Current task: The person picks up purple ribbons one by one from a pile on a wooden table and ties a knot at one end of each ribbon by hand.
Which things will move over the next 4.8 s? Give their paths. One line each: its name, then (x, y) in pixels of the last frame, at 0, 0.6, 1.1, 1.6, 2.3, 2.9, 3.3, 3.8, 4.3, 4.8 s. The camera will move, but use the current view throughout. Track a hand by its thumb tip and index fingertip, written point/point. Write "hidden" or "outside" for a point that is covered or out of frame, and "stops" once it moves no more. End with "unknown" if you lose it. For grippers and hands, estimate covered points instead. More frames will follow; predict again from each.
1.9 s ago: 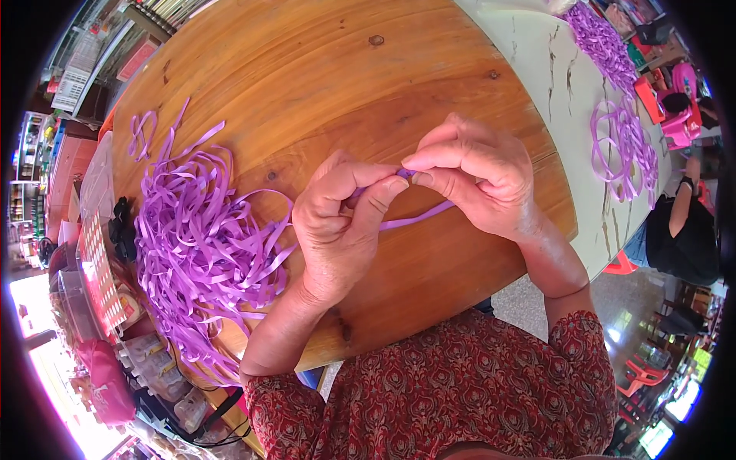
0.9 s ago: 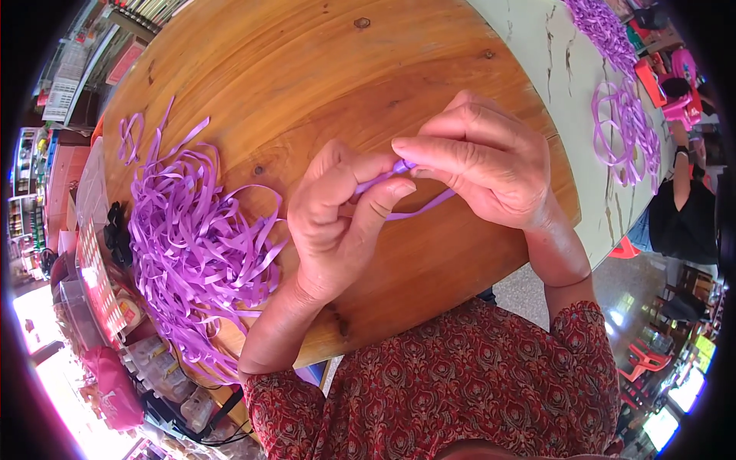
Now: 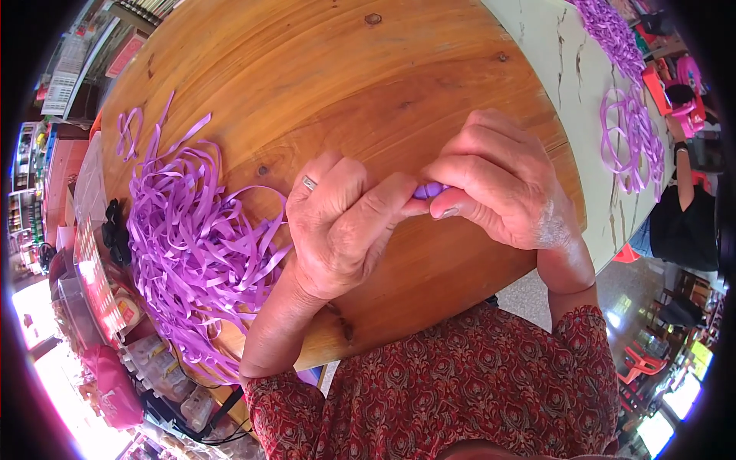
purple ribbon: (428, 190) (413, 188) (416, 201) (451, 159) (655, 161) (650, 138) hidden hidden hidden hidden
left hand: (414, 207)/(404, 183) (379, 272)/(406, 234) (421, 223)/(407, 188) (370, 179)/(366, 169) (398, 197)/(400, 174) (423, 217)/(429, 202) (433, 253)/(437, 245) (453, 273)/(452, 261) (455, 274)/(452, 259) (460, 270)/(451, 264)
right hand: (431, 216)/(437, 170) (423, 272)/(438, 232) (438, 180)/(437, 219) (488, 144)/(478, 188) (656, 186)/(653, 174) unknown

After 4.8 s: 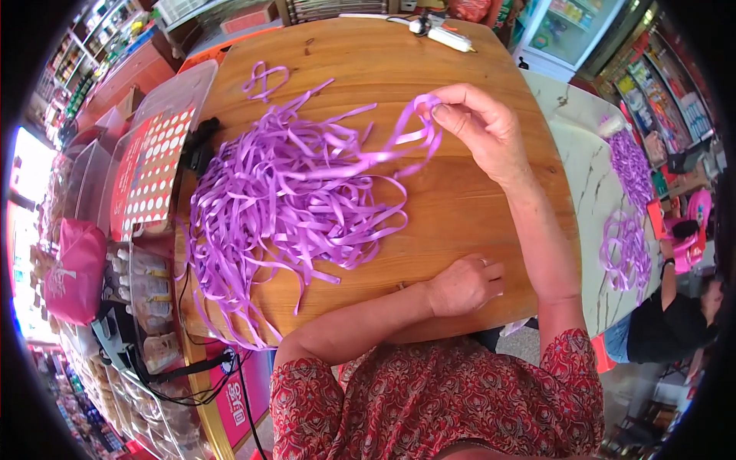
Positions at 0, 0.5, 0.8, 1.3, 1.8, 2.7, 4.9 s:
purple ribbon: (397, 144) (475, 148) (497, 173) (484, 173) (480, 186) (470, 179) (497, 169)
left hand: (494, 297)/(490, 291) (486, 238)/(488, 213) (509, 185)/(508, 155) (431, 175)/(434, 171) (478, 175)/(478, 158) (467, 175)/(468, 172) (515, 216)/(520, 200)
right hand: (436, 114)/(425, 106) (524, 133)/(514, 125) (539, 160)/(527, 153) (539, 183)/(526, 177) (490, 195)/(486, 187) (513, 176)/(508, 172) (548, 186)/(553, 182)

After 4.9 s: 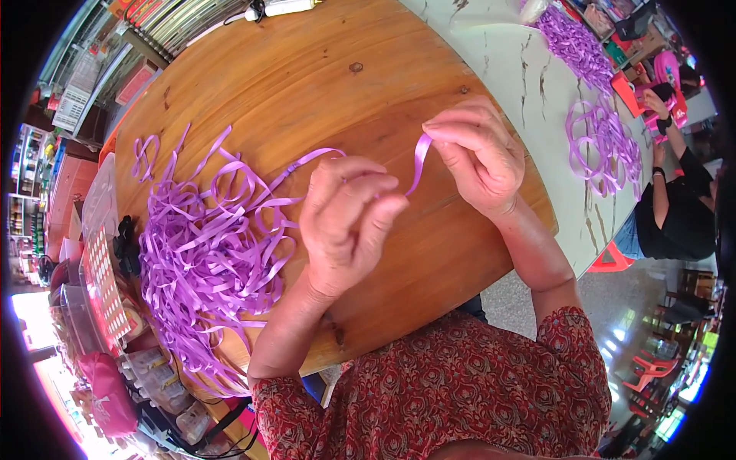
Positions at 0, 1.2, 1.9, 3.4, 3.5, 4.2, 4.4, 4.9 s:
purple ribbon: (339, 154) (327, 154) (322, 154) (340, 152) stops
left hand: (398, 198)/(391, 178) (384, 180)/(383, 177) (367, 168)/(369, 159) (365, 182)/(368, 178) (366, 183)/(368, 178) (371, 179)/(368, 171) stops
right hand: (434, 132)/(434, 129) (401, 179)/(390, 160) (402, 183)/(378, 168) (400, 191)/(386, 171) (397, 190)/(385, 171) (395, 179)/(399, 162) (392, 180)/(397, 167) (392, 172)/(396, 170)

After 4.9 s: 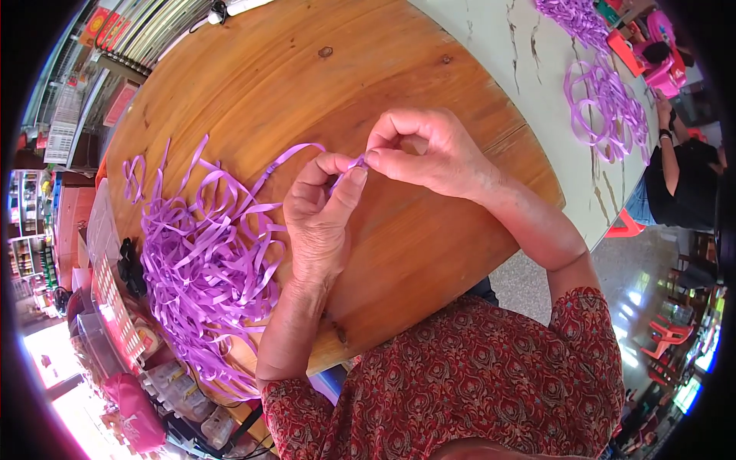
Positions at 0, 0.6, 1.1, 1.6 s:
left hand: (356, 174)/(350, 161) (370, 194)/(365, 184) (356, 179)/(350, 165) (356, 181)/(351, 165)

